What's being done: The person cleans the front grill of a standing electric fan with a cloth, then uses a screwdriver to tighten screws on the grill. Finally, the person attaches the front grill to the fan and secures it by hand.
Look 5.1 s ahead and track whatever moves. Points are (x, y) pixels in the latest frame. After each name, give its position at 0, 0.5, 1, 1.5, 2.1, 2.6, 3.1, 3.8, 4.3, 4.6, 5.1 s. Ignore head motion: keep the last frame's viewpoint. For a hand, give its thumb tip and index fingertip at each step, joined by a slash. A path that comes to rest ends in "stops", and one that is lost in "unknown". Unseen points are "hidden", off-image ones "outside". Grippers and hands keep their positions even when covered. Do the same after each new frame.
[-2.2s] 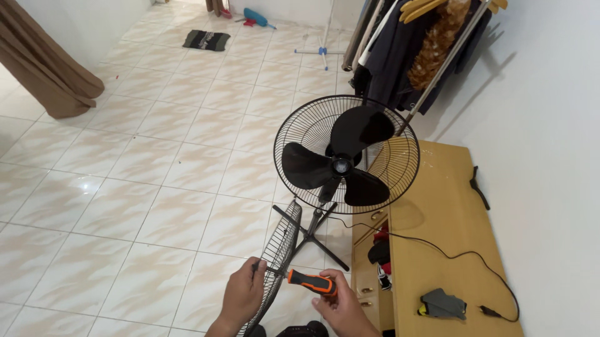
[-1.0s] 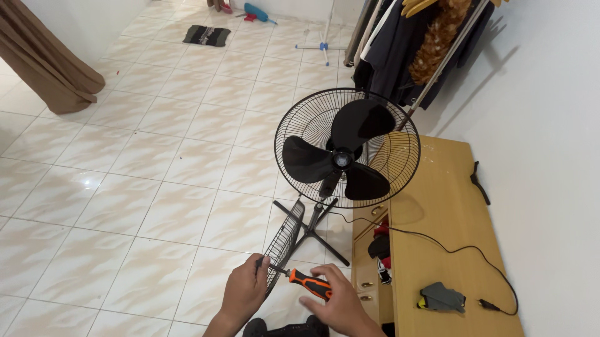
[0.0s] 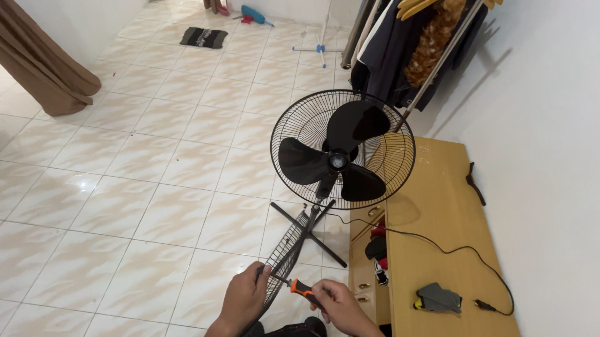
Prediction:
black wire front fan grill: (286, 262) (287, 264) (290, 263) (295, 269) (298, 282) (296, 292) (295, 277) (277, 262) (267, 257) (277, 260) (284, 259)
orange and black screwdriver: (302, 289) (306, 292) (301, 295) (309, 293) (367, 268) (363, 277) (320, 295) (324, 297) (308, 289) (299, 294) (302, 290)
left hand: (268, 267)/(266, 274) (271, 268)/(269, 275) (275, 271)/(273, 278) (277, 270)/(275, 278) (252, 283)/(246, 298) (254, 334)/(248, 307) (300, 326)/(302, 287) (264, 272)/(261, 272) (257, 264)/(255, 256) (267, 271)/(266, 258) (271, 269)/(273, 261)
right hand: (310, 292)/(311, 296) (311, 301)/(316, 292) (304, 306)/(303, 305) (307, 299)/(304, 299) (349, 257)/(361, 235) (345, 272)/(352, 267) (303, 303)/(316, 285) (329, 288)/(326, 271) (309, 304)/(299, 277) (299, 304)/(293, 281) (298, 296)/(305, 283)

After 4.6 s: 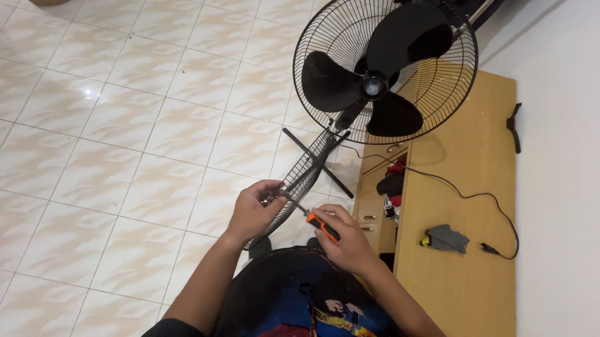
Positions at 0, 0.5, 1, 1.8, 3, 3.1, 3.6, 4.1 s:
orange and black screwdriver: (318, 223) (321, 219) (316, 216) (322, 212) (322, 213) (322, 213) (325, 211) (327, 215)
right hand: (317, 232)/(313, 211) (317, 225)/(324, 214) (324, 221)/(323, 213) (329, 230)/(333, 209) (335, 226)/(335, 217) (337, 214)/(332, 220) (341, 217)/(335, 209) (338, 234)/(343, 214)

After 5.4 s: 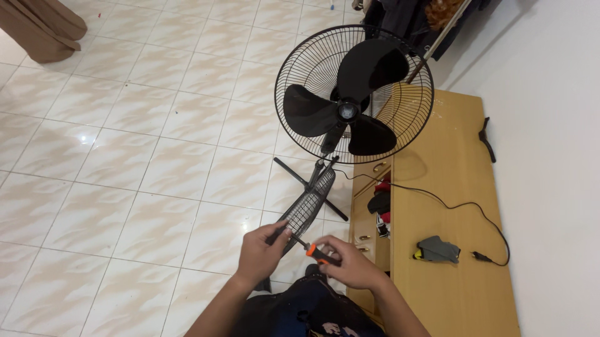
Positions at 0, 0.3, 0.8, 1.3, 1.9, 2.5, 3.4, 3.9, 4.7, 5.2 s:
black wire front fan grill: (303, 213) (305, 218) (308, 215) (313, 240) (309, 233) (290, 217) (290, 220) (291, 219) (286, 215) (282, 212)
orange and black screwdriver: (316, 253) (317, 253) (367, 229) (394, 229) (355, 232) (338, 252) (308, 244) (303, 244) (312, 241) (314, 236)
left hand: (289, 232)/(288, 223) (291, 232)/(290, 224) (265, 225)/(269, 222) (251, 248)/(248, 253) (304, 240)/(306, 233) (272, 218)/(271, 215) (276, 227)/(278, 220) (277, 225)/(279, 217) (275, 222)/(278, 213) (271, 225)/(272, 213)
right hand: (323, 267)/(315, 248) (310, 256)/(306, 250) (355, 215)/(355, 214) (376, 220)/(389, 224) (338, 230)/(351, 233) (335, 256)/(338, 220) (304, 253)/(306, 231) (305, 251)/(302, 240) (310, 250)/(318, 238) (327, 241)/(327, 232)

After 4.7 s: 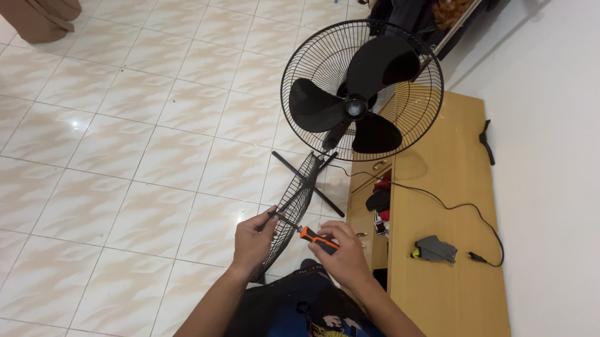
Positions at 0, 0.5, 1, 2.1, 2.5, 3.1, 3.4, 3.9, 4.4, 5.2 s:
black wire front fan grill: (289, 211) (285, 207) (284, 205) (288, 205) (289, 204) (299, 213) (305, 211) (311, 230) (316, 228) (298, 226)
orange and black screwdriver: (314, 238) (315, 232) (312, 230) (316, 234) (315, 236) (313, 247) (348, 233) (410, 223) (390, 226) (362, 234)
left hand: (277, 217)/(280, 208) (273, 219)/(274, 208) (268, 216)/(269, 204) (272, 215)/(273, 203) (274, 216)/(275, 203) (280, 222)/(282, 211) (272, 218)/(270, 218) (247, 225)/(243, 229) (272, 249)/(269, 230) (282, 224)/(285, 213)
right hand: (312, 246)/(321, 234) (328, 238)/(328, 229) (324, 239)/(324, 235) (326, 244)/(327, 237) (330, 233)/(324, 250) (308, 258)/(309, 247) (332, 233)/(338, 233) (393, 214)/(399, 226) (362, 232)/(376, 229) (359, 234)/(358, 219)

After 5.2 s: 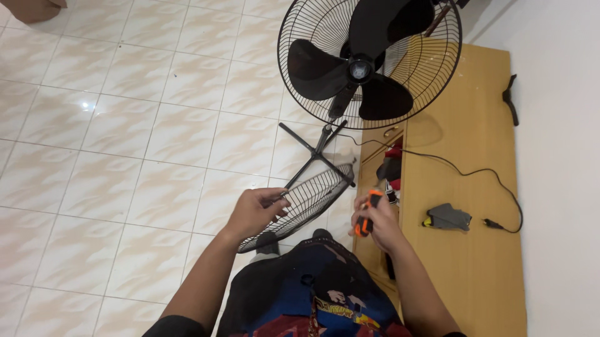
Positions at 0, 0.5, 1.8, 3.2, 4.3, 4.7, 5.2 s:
black wire front fan grill: (302, 204) (303, 185) (293, 185) (292, 179) (310, 186) (320, 208) (320, 201)
orange and black screwdriver: (369, 210) (322, 218) (321, 216) (319, 215) (385, 195) (418, 189) (373, 200)
left hand: (285, 203)/(288, 191) (282, 196)/(288, 180) (278, 196)/(280, 184) (275, 196)/(276, 184) (266, 204)/(262, 205) (252, 210)/(242, 212) (301, 228)/(291, 218)
right hand: (366, 210)/(366, 194) (322, 230)/(318, 211) (326, 233)/(329, 215) (334, 216)/(330, 227) (363, 197)/(371, 179) (395, 186)/(399, 197) (345, 209)/(361, 203)

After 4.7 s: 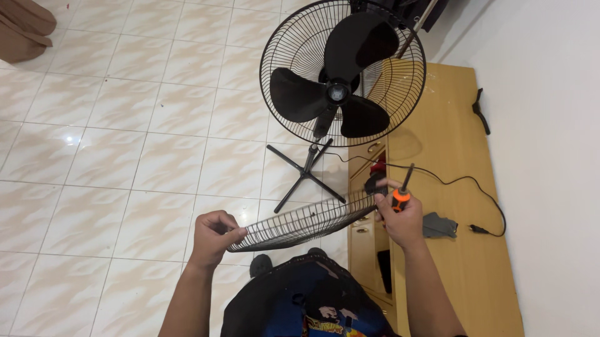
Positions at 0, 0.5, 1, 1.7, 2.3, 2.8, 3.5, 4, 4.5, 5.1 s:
black wire front fan grill: (309, 223) (309, 216) (307, 222) (303, 210) (288, 202) (285, 209) (284, 206) stops
orange and black screwdriver: (400, 198) (359, 211) (349, 216) (341, 217) (312, 235) (311, 234) (316, 224) stops
left hand: (244, 231)/(234, 234) (292, 244)/(282, 235) (308, 238)/(308, 226) (278, 216)/(281, 211) (274, 219)/(277, 205) (269, 219)/(273, 205) (266, 219)/(270, 206) stops
right hand: (378, 196)/(383, 206) (333, 222)/(349, 215) (325, 225)/(345, 228) (327, 233)/(330, 224) (315, 246)/(311, 229) (311, 243)/(313, 227) (327, 233)/(323, 217) (334, 214)/(326, 227) (332, 222)/(324, 227) (332, 227)/(324, 231)

